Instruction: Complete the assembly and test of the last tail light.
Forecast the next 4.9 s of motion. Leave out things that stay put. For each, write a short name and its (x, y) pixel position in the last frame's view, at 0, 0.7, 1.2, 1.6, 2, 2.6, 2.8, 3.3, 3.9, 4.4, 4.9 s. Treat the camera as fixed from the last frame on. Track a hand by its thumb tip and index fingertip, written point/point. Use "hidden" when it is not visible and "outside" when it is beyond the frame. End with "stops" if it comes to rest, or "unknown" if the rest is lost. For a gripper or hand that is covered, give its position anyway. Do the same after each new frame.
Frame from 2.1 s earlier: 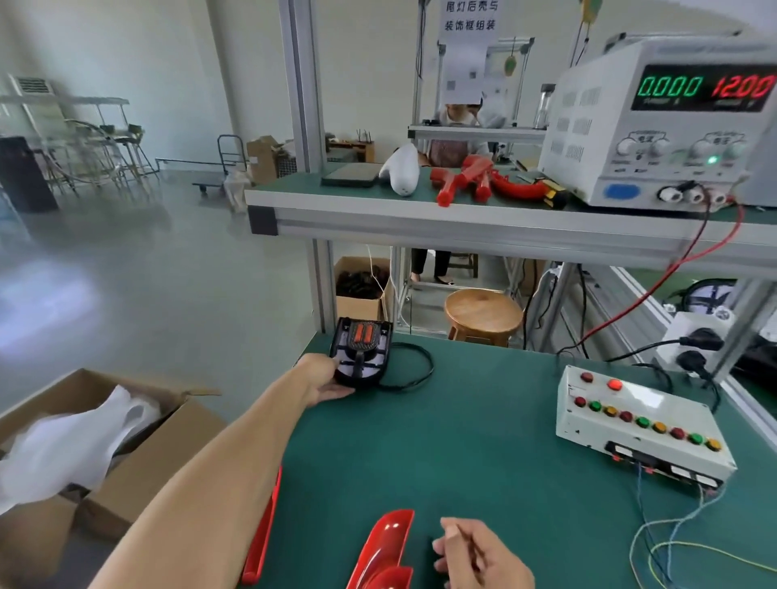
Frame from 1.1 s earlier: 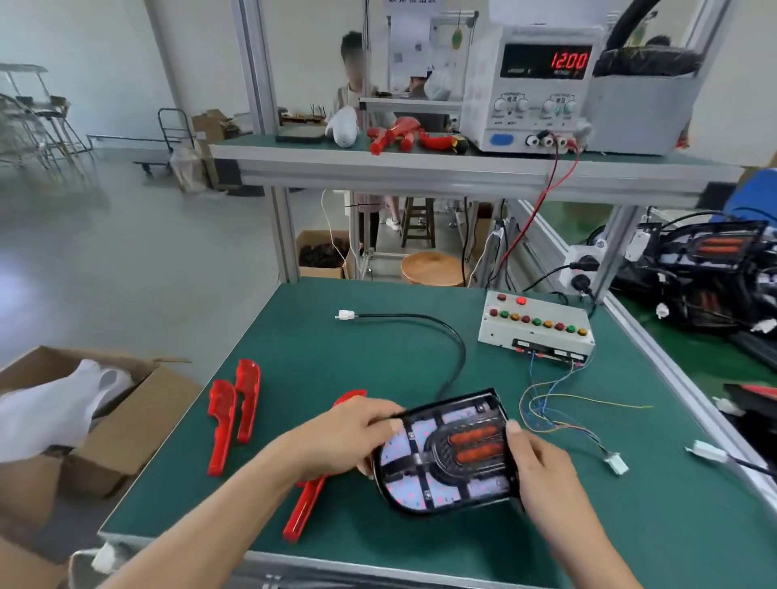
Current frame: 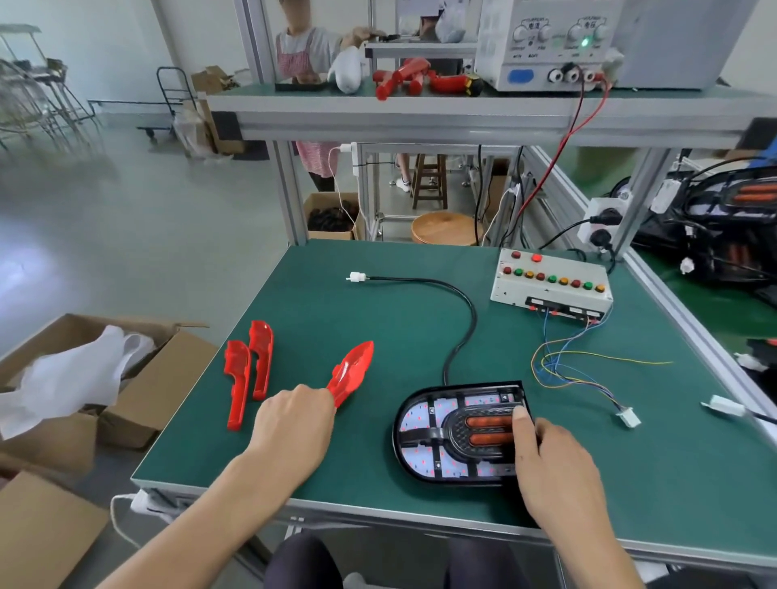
black tail light housing with cable: (461, 434) (453, 448) (469, 437) (473, 436) (473, 436) (477, 434) (477, 436) (473, 434) (468, 434) (469, 430) (468, 428)
red lens cover with pointed tip: (342, 383) (417, 342) (441, 401) (449, 401) (449, 400) (450, 401) (452, 401) (458, 399) (455, 400) (460, 394) (460, 392)
left hand: (319, 407)/(314, 416) (420, 364)/(429, 375) (360, 375)/(384, 393) (410, 397)/(419, 394) (409, 397)/(419, 401) (409, 397)/(420, 401) (419, 404)/(422, 397) (418, 400)/(422, 382) (419, 404)/(423, 384) (417, 383)/(437, 398) (413, 369)/(418, 409)
right hand: (522, 408)/(519, 453) (436, 403)/(435, 400) (480, 391)/(480, 386) (483, 393)/(477, 384) (491, 399)/(481, 388) (493, 400)/(484, 388) (499, 400)/(485, 389) (513, 382)/(495, 402) (514, 384)/(502, 374) (525, 380)/(507, 371) (521, 381)/(504, 375)

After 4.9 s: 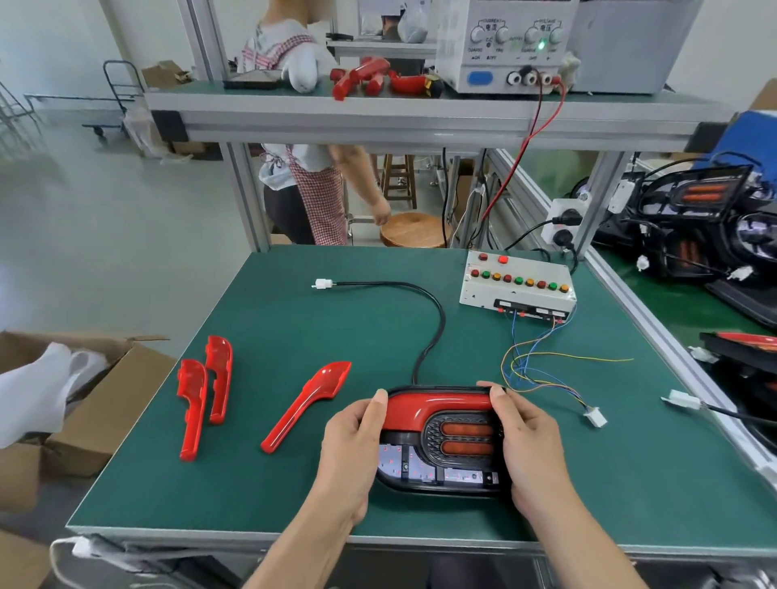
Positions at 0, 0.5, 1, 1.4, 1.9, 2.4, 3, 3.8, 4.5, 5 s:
black tail light housing with cable: (439, 441) (438, 438) (436, 433) (432, 430) (434, 440) (432, 438) (419, 435) (441, 427) (433, 428) (439, 423)
red lens cover with pointed tip: (431, 402) (428, 398) (428, 395) (423, 392) (408, 389) (400, 400) (417, 391) (445, 388) (437, 390) (442, 385)
red lens cover with rounded notched head: (220, 376) (220, 376) (220, 376) (220, 376) (220, 376) (220, 376) (220, 376) (220, 376) (238, 351) (375, 407)
left hand: (381, 383)/(388, 423) (375, 384)/(407, 405) (381, 397)/(404, 403) (377, 393)/(399, 401) (382, 393)/(401, 399) (377, 397)/(399, 398) (378, 387)/(393, 390) (338, 375)/(342, 394) (223, 379)/(227, 357) (371, 410)/(373, 437)
right hand: (491, 389)/(474, 383) (496, 385)/(478, 382) (492, 384)/(469, 389) (475, 383)/(471, 374) (387, 413)/(387, 387) (387, 391)/(380, 384) (477, 413)/(461, 400) (497, 420)/(487, 418) stops

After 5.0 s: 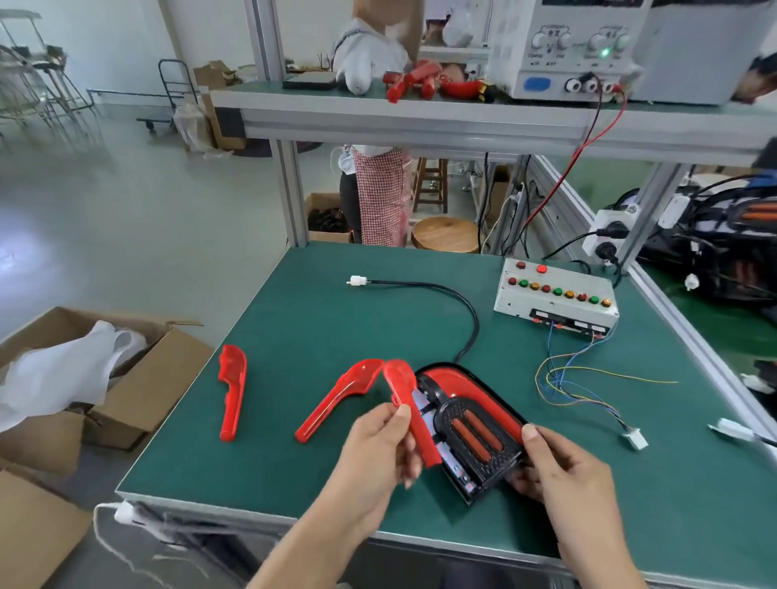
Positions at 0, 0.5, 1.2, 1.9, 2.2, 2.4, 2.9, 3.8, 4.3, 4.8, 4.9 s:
black tail light housing with cable: (470, 429) (474, 421) (475, 420) (487, 422) (489, 419) (484, 420) (482, 419) (455, 397) stops
red lens cover with pointed tip: (476, 391) (480, 398) (482, 396) (496, 395) (499, 394) (493, 392) (493, 392) (462, 366) stops
red lens cover with rounded notched head: (410, 407) (427, 420) (434, 428) (450, 425) (455, 425) (450, 430) (452, 432) (432, 414) stops
left hand: (406, 409)/(407, 436) (430, 431)/(447, 449) (413, 377)/(408, 379) (430, 370)/(427, 385) (439, 373)/(431, 368) (456, 393)/(435, 369) (456, 416)/(431, 371) (426, 390)/(402, 350) (425, 398)/(397, 359) stops
right hand: (526, 433)/(516, 432) (431, 467)/(443, 461) (444, 481)/(463, 478) (462, 479)/(478, 473) (479, 469)/(485, 462) (484, 473)/(486, 466) (485, 477)/(490, 468) (487, 437)/(476, 415) (468, 444)/(470, 412) (480, 440)/(468, 417) (480, 439)/(467, 416)

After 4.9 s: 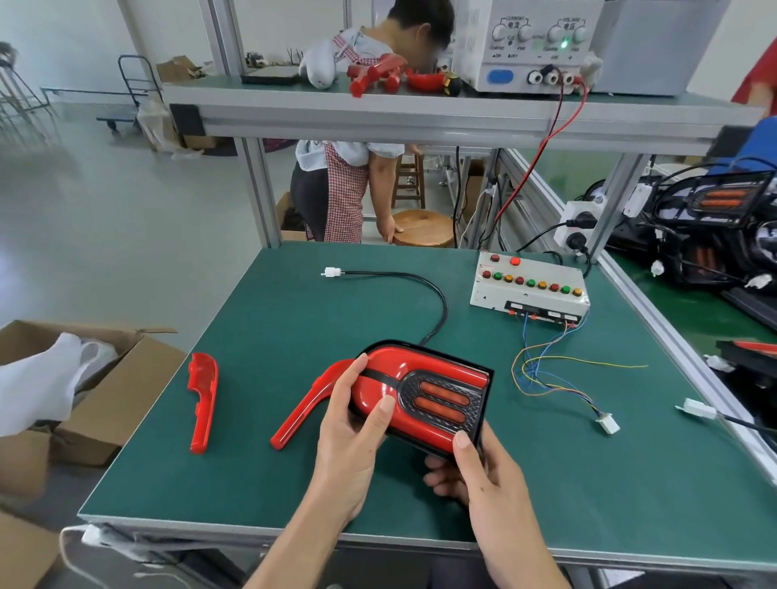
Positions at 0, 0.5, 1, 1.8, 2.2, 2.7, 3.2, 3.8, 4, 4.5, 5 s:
black tail light housing with cable: (426, 395) (433, 390) (437, 389) (434, 393) (431, 415) (440, 428) stops
red lens cover with pointed tip: (432, 363) (442, 358) (448, 358) (450, 365) (456, 394) (474, 424) (466, 439) stops
red lens cover with rounded notched head: (404, 417) (410, 409) (406, 403) (400, 403) (397, 415) (408, 417) (417, 389) stops
left hand: (398, 397)/(370, 357) (411, 396)/(341, 358) (437, 415)/(435, 413) (443, 428)/(427, 406) (428, 432)/(418, 408) (431, 442)/(426, 410) (407, 393)/(411, 367) (406, 397)/(411, 368) (407, 398)/(412, 368) (407, 396)/(413, 368) (412, 396)/(418, 367)
right hand: (456, 434)/(444, 412) (466, 435)/(455, 411) (460, 440)/(455, 411) (441, 449)/(451, 414) (509, 406)/(518, 414) (408, 355)/(419, 363) (440, 358)/(433, 370) (438, 355)/(431, 367) (438, 356)/(432, 368) (439, 355)/(432, 370) (422, 367)/(428, 372)

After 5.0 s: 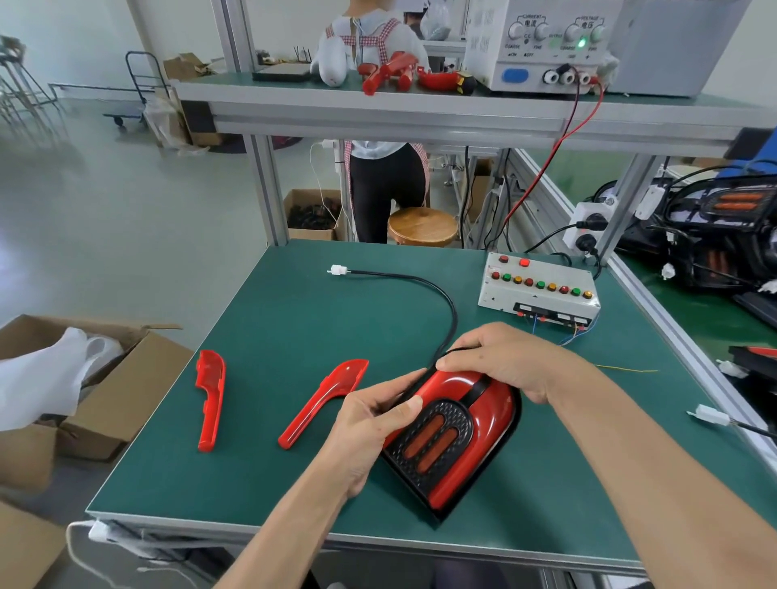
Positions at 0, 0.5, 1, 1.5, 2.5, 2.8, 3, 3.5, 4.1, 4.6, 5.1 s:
black tail light housing with cable: (450, 431) (450, 432) (461, 433) (453, 428) (459, 435) (456, 434) (456, 435) (457, 434) (456, 435) (454, 439) (442, 444)
red lens cover with pointed tip: (481, 442) (479, 441) (477, 455) (468, 452) (472, 457) (471, 456) (472, 457) (472, 458) (471, 460) (469, 465) (462, 467)
red lens cover with rounded notched head: (431, 391) (431, 392) (437, 392) (440, 387) (455, 382) (450, 377) (452, 384) (454, 391) (452, 393) (455, 393) (454, 385)
left hand: (422, 398)/(428, 369) (423, 397)/(428, 370) (431, 401)/(430, 387) (425, 392)/(424, 383) (417, 371)/(418, 361) (363, 375)/(404, 376) (367, 374)/(407, 378) (397, 375)/(418, 375) (412, 396)/(419, 389) (455, 374)/(431, 368) (473, 391)/(419, 402)
right hand: (433, 369)/(438, 373) (435, 371)/(440, 373) (467, 364)/(465, 374) (474, 391)/(466, 368) (481, 392)/(475, 369) (487, 385)/(475, 368) (493, 393)/(482, 374) (483, 409)/(478, 377) (479, 398)/(475, 373) (475, 398)/(469, 375) (460, 393)/(456, 370)

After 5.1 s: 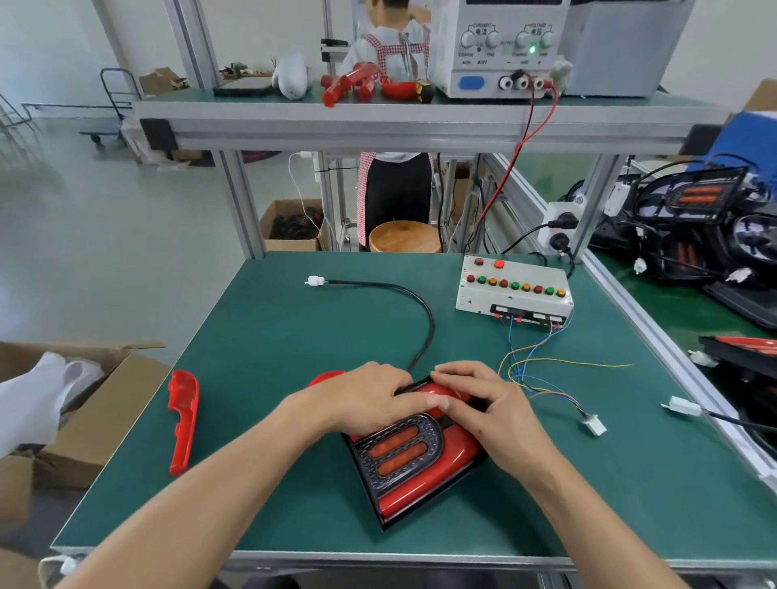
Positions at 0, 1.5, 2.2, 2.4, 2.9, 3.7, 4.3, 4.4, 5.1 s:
black tail light housing with cable: (416, 453) (413, 453) (432, 446) (438, 443) (446, 478) hidden hidden hidden (422, 414)
red lens cover with pointed tip: (437, 475) (439, 471) (460, 467) (466, 462) (484, 490) hidden hidden hidden (451, 410)
red lens cover with rounded notched head: (427, 392) (427, 398) (412, 407) (417, 400) (415, 442) hidden hidden hidden (395, 399)
left hand: (444, 398)/(394, 411) (423, 396)/(376, 412) (381, 430)/(387, 448) (382, 425)/(390, 437) (392, 489)/(397, 486) unknown
right hand: (433, 400)/(429, 377) (445, 369)/(424, 398) (462, 380)/(444, 397) (461, 375)/(445, 392) (456, 398)/(443, 415) unknown

